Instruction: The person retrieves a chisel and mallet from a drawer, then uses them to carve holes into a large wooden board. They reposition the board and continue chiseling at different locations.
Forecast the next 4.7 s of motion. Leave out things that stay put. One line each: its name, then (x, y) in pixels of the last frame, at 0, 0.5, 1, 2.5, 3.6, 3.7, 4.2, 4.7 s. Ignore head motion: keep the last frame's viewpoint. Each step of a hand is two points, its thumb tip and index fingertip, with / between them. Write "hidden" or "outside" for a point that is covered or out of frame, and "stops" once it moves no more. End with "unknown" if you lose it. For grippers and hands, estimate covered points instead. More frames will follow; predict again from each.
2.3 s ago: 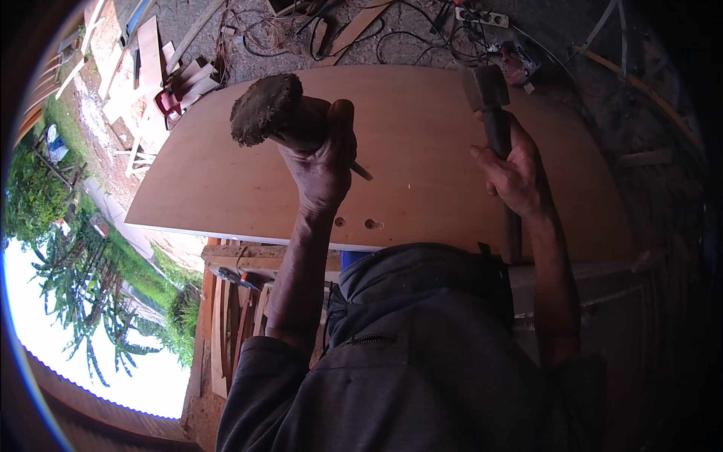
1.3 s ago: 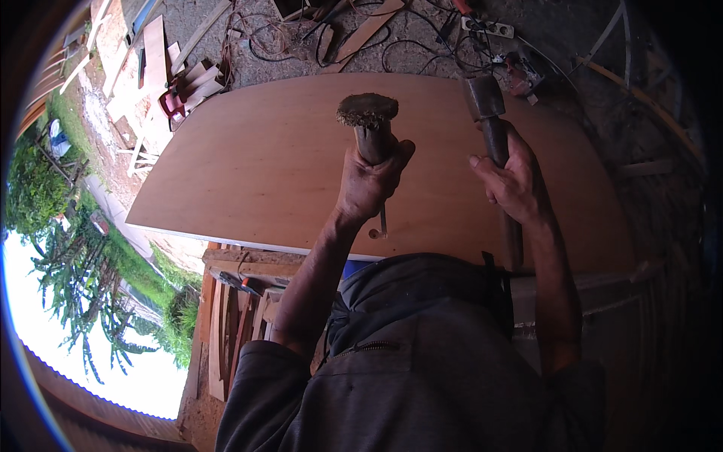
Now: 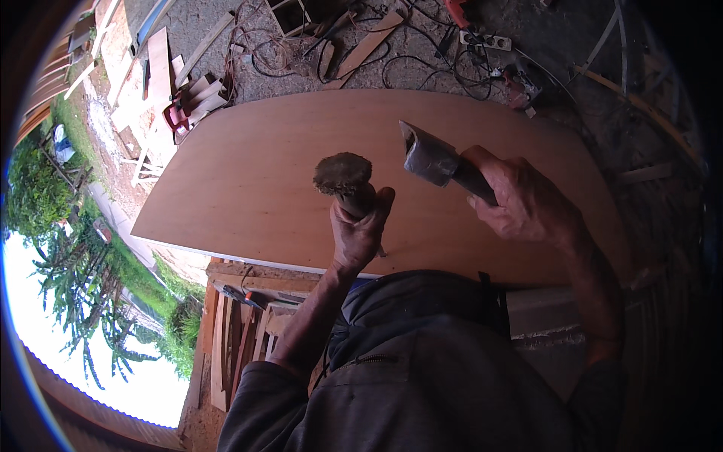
chisel with mushroomed wooden handle: (357, 201) (359, 179) (355, 202) (322, 197) (389, 152) (386, 145) (379, 178) (383, 203)
hatchet used as a mallet: (467, 175) (473, 168) (432, 187) (514, 202) (488, 213) (484, 212) (480, 221) (436, 216)
left hand: (386, 187)/(374, 195) (391, 175)/(376, 190) (385, 191)/(377, 196) (370, 187)/(361, 202) (421, 158)/(408, 169) (412, 147)/(396, 164) (408, 180)/(397, 188) (420, 198)/(411, 194)
right hand: (474, 191)/(465, 165) (460, 187)/(459, 155) (451, 208)/(436, 176) (479, 223)/(491, 199) (472, 231)/(476, 199) (466, 233)/(472, 201) (462, 236)/(471, 203) (461, 233)/(448, 203)

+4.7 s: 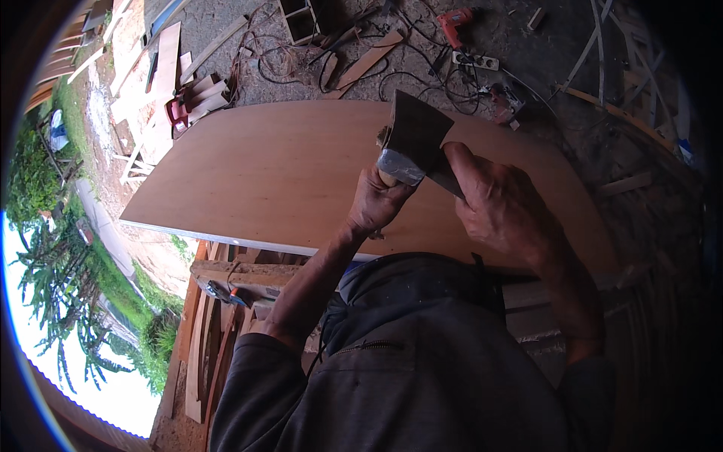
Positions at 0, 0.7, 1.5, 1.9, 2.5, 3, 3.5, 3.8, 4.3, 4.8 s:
chisel with mushroomed wooden handle: (387, 179) (353, 146) (324, 196) (350, 174) (478, 189) (449, 176) (350, 166) (379, 173) (420, 169) (430, 170)
hatchet used as a mallet: (443, 173) (479, 180) (476, 177) (516, 109) (504, 113) (545, 157) (517, 159) (461, 105) (524, 135) (525, 163)
left hand: (422, 174)/(414, 172) (382, 142)/(374, 149) (348, 175)/(344, 187) (378, 162)/(370, 179) (479, 191)/(464, 180) (460, 183)/(447, 176) (372, 158)/(363, 166) (399, 166)/(388, 180) (448, 177)/(435, 178) (456, 186)/(445, 181)
right hand: (465, 190)/(454, 159) (463, 193)/(471, 170) (460, 190)/(469, 167) (422, 52)/outside (473, 133)/(475, 92) (519, 161)/(524, 133) (493, 165)/(497, 135) (453, 132)/(444, 95) (502, 153)/(500, 115) (515, 179)/(513, 154)

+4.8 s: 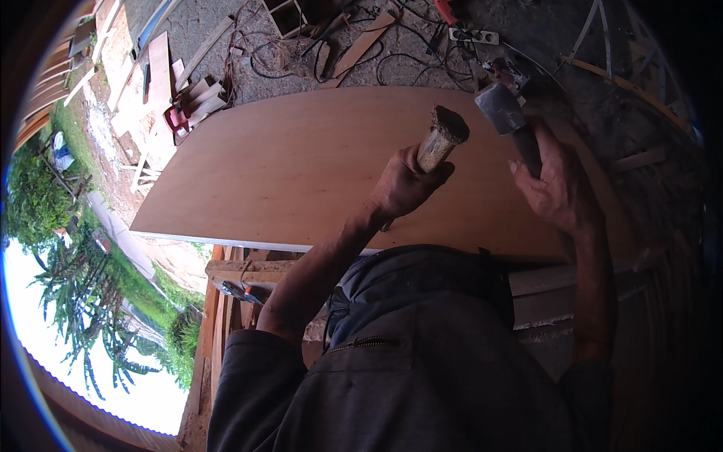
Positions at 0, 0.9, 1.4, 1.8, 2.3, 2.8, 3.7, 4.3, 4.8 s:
chisel with mushroomed wooden handle: (427, 159) (348, 123) (434, 93) (455, 109) (464, 135) (591, 163) (650, 254) (647, 238) (645, 224)
hatchet used as a mallet: (528, 149) (474, 161) (501, 136) (491, 158) (494, 181) (598, 210) (628, 260) (632, 249) (634, 246)
large wooden board: (371, 167) (371, 167) (425, 137) (416, 137) (417, 145) (497, 148) (562, 142) (536, 137) (524, 136)
left hand: (456, 176)/(444, 170) (393, 96)/(397, 127) (317, 191)/(318, 149) (317, 175)/(313, 153) (331, 185)/(328, 173) (422, 186)/(420, 171) (482, 157)/(492, 140) (493, 169)/(504, 144) (488, 171)/(499, 146)
right hand: (517, 167)/(514, 139) (446, 185)/(454, 145) (486, 165)/(510, 147) (481, 173)/(503, 168) (485, 195)/(505, 183) (588, 215)/(603, 209) (635, 261)/(633, 261) (629, 244)/(631, 251) (632, 243)/(636, 251)

